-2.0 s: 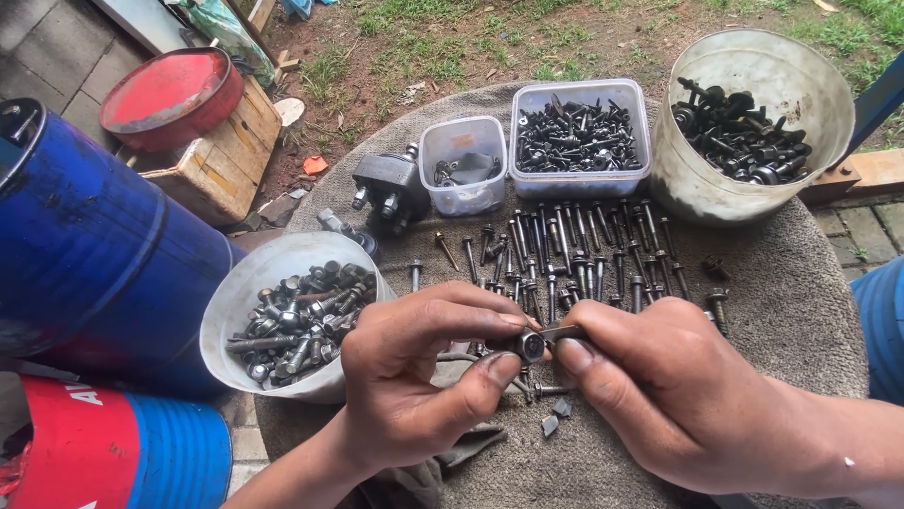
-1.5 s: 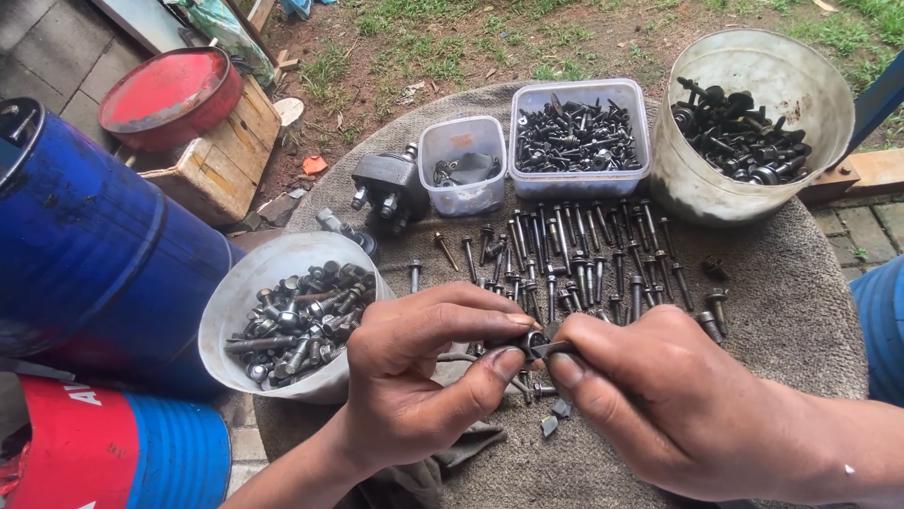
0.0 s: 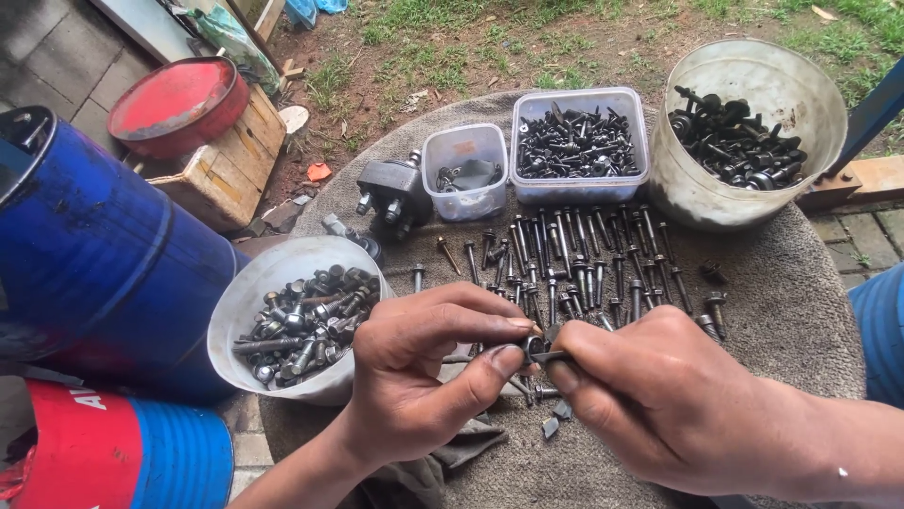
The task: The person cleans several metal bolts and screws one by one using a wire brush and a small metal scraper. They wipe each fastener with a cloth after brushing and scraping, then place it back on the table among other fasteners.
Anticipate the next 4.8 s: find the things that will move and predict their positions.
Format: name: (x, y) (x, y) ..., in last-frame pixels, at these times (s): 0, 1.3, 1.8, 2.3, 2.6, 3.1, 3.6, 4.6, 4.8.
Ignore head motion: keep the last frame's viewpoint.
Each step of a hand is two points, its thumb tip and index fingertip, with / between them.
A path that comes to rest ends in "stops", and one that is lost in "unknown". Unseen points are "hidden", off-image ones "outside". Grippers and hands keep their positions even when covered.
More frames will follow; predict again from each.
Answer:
hex flange bolt: (533, 346) (500, 360) (502, 346) (508, 343) (509, 341) (500, 333) (502, 338) (500, 353) (501, 354)
flat metal scraper blade: (552, 355) (564, 321) (564, 336) (566, 346) (565, 347) (573, 361) (574, 366) (576, 384) (578, 384)
left hand: (517, 352)/(524, 334) (524, 381)/(501, 335) (509, 363)/(515, 333) (513, 358)/(522, 332) (515, 354)/(522, 332) (506, 348)/(512, 320) (506, 354)/(514, 323) (511, 370)/(513, 339) (513, 374)/(515, 342)
right hand: (558, 383)/(591, 397) (567, 345)/(549, 375) (569, 356)/(586, 386) (564, 371)/(598, 393) (564, 372)/(597, 395) (568, 376)/(551, 343) (566, 383)/(555, 346) (560, 397)/(556, 367) (560, 398)/(557, 366)

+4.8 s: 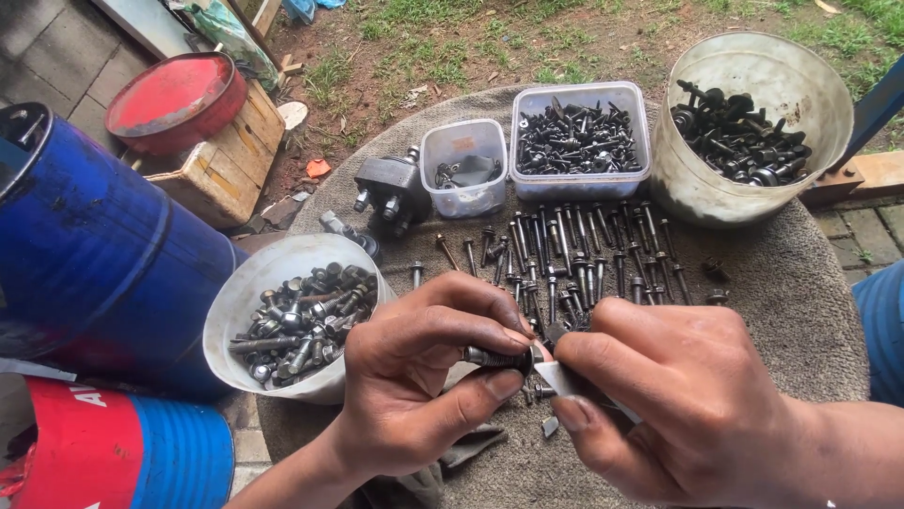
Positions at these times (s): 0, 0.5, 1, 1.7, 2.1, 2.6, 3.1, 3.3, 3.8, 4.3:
hex flange bolt: (503, 358) (503, 354) (506, 351) (515, 348) (524, 368) (532, 365) (515, 362) (515, 364) stops
flat metal scraper blade: (582, 387) (578, 388) (589, 376) (619, 397) (639, 410) (608, 392) (581, 376) (579, 380) (581, 372) (583, 383)
left hand: (515, 378)/(518, 346) (514, 374)/(520, 342) (511, 371)/(524, 336) (506, 361)/(506, 335) (523, 388)/(515, 356) (532, 379)/(524, 353) (517, 368)/(504, 351) (515, 365)/(506, 355) (518, 376)/(509, 362) (510, 379)/(500, 365)
right hand: (563, 402)/(560, 368) (559, 404)/(562, 367) (561, 380)/(562, 349) (548, 409)/(559, 343) (544, 391)/(547, 344) (548, 409)/(557, 329) (555, 395)/(562, 359) (552, 394)/(557, 361) (550, 381)/(562, 352) (558, 407)/(569, 364)

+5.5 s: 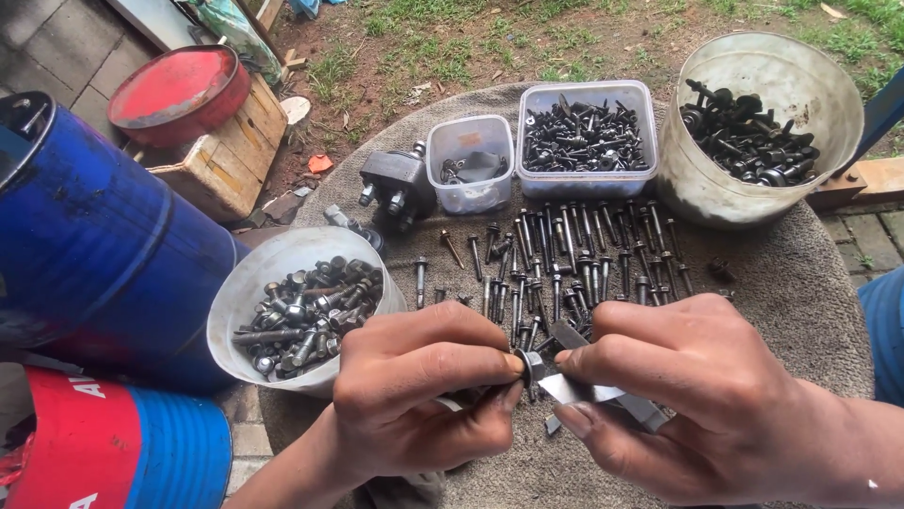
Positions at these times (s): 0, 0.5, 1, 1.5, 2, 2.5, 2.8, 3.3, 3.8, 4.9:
hex flange bolt: (525, 370) (527, 377) (532, 384) (528, 381) (525, 380) (527, 380) (528, 376) (527, 375) (528, 376) (502, 304)
flat metal scraper blade: (588, 392) (585, 398) (599, 375) (591, 407) (597, 389) (590, 397) (591, 399) (590, 395) (590, 369) (531, 438)
left hand: (522, 375)/(514, 367) (526, 383)/(523, 379) (520, 416)/(518, 389) (515, 442)/(527, 394) (506, 445)/(516, 393) (511, 446)/(521, 394) (517, 444)/(522, 389) (518, 437)/(526, 386) (516, 439)/(518, 388) (499, 320)/(492, 312)
right hand: (558, 411)/(560, 375) (564, 420)/(563, 378) (578, 392)/(584, 364) (569, 419)/(560, 367) (574, 408)/(577, 368) (568, 413)/(571, 374) (563, 412)/(570, 376) (563, 407)/(572, 377) (567, 388)/(578, 356) (558, 371)/(577, 346)

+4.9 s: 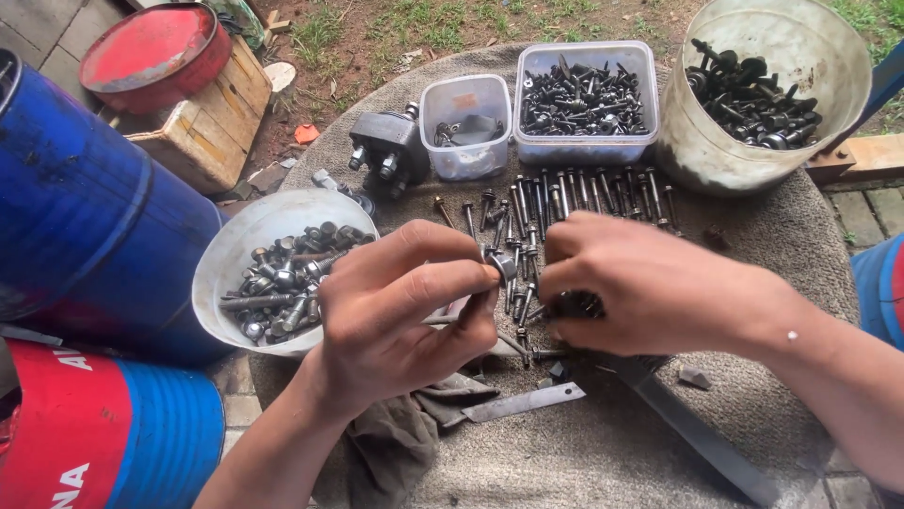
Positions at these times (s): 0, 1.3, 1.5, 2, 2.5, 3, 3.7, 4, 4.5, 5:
hex flange bolt: (499, 269) (542, 343) (556, 331) (533, 279) (537, 287) (537, 293) (534, 289) (534, 292) (537, 294) (525, 294)
small piece of sandpaper: hidden (587, 341) (613, 331) (572, 276) (571, 292) (574, 295) (571, 296) (572, 288) stops
left hand: (496, 285)/(488, 277) (553, 360)/(543, 329) (562, 358)/(556, 309) (547, 298)/(539, 261) (550, 306)/(547, 272) (551, 316)/(550, 279) (549, 308)/(541, 275) (551, 310)/(547, 278) (552, 316)/(545, 282) (538, 315)/(529, 284)
right hand: (551, 341)/(570, 316) (594, 348)/(602, 340) (623, 344)/(621, 324) (580, 278)/(579, 283) (580, 292)/(591, 298) (582, 291)/(600, 304) (581, 297)/(595, 306) (583, 287)/(597, 297) (584, 283)/(596, 293) (584, 290)/(589, 283)

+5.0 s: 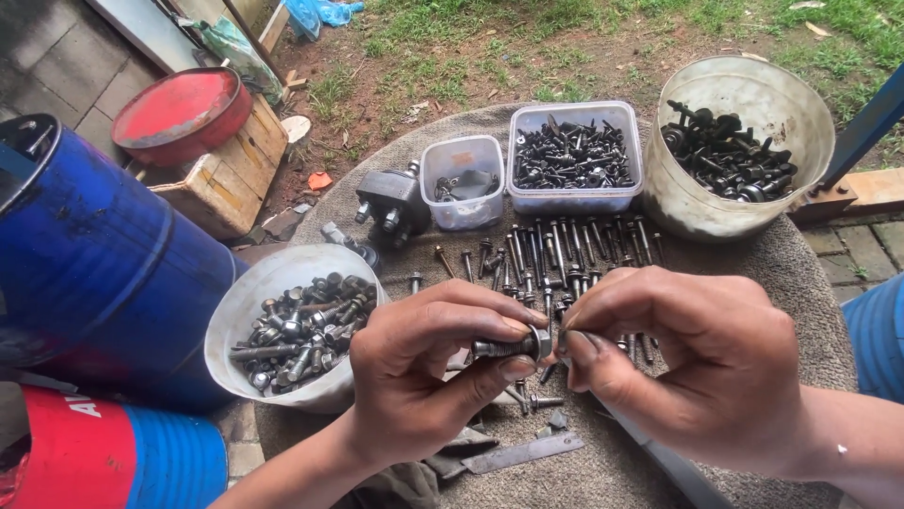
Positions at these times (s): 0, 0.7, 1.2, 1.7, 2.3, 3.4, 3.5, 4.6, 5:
hex flange bolt: (514, 346) (516, 335) (518, 330) (520, 330) (511, 334) (528, 363) (537, 375) (520, 347) (521, 348)
small piece of sandpaper: (561, 339) (564, 335) (558, 337) (555, 341) (568, 333) (565, 355) (574, 336) (557, 363) (555, 366)
left hand: (527, 367)/(518, 337) (530, 356)/(518, 326) (530, 356)/(519, 320) (534, 351)/(518, 322) (526, 359)/(505, 326) (542, 382)/(530, 351) (549, 393)/(534, 358) (535, 370)/(515, 341) (536, 368)/(514, 342)
right hand: (569, 342)/(574, 335) (575, 335)/(577, 343) (566, 338)/(575, 342) (563, 343)/(573, 351) (584, 328)/(586, 335) (570, 358)/(584, 369) (588, 330)/(596, 339) (564, 367)/(579, 374) (563, 370)/(574, 375)

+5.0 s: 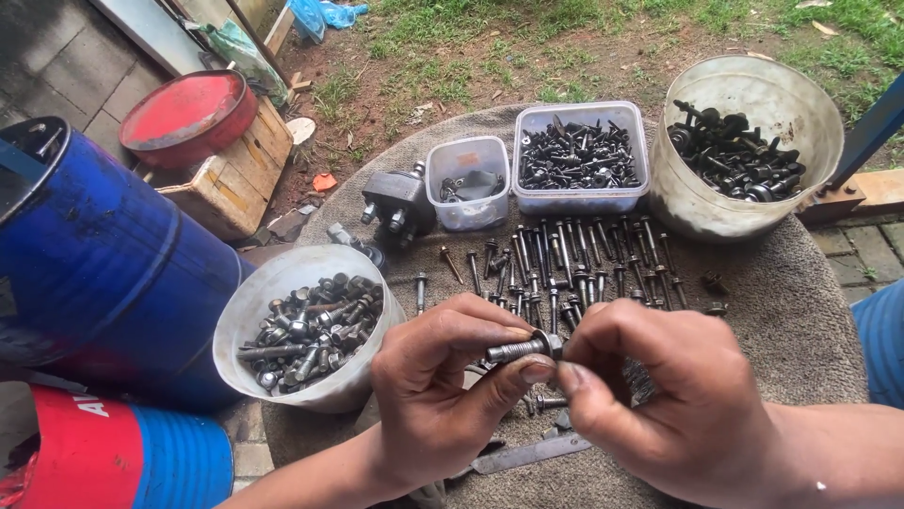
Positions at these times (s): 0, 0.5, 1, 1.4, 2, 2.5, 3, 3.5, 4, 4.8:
hex flange bolt: (525, 349) (524, 350) (527, 365) (527, 373) (527, 371) (510, 351) (522, 357) (521, 353) (526, 341) (524, 339)
small piece of sandpaper: (559, 368) (564, 356) (565, 363) (568, 367) (568, 358) (558, 362) (567, 355) (560, 359) (562, 345) (567, 334)
left hand: (540, 369)/(518, 343) (537, 374)/(515, 347) (543, 385)/(523, 356) (545, 395)/(520, 364) (547, 390)/(522, 362) (521, 368)/(503, 347) (535, 374)/(516, 351) (536, 371)/(516, 345) (539, 360)/(526, 332) (533, 350)/(526, 336)
right hand: (567, 371)/(578, 376) (574, 360)/(586, 366) (573, 363)/(586, 373) (574, 369)/(597, 378) (575, 356)/(588, 366) (559, 381)/(578, 354) (569, 353)/(572, 343) (562, 367)/(565, 350) (560, 357)/(563, 339) (562, 353)/(574, 332)

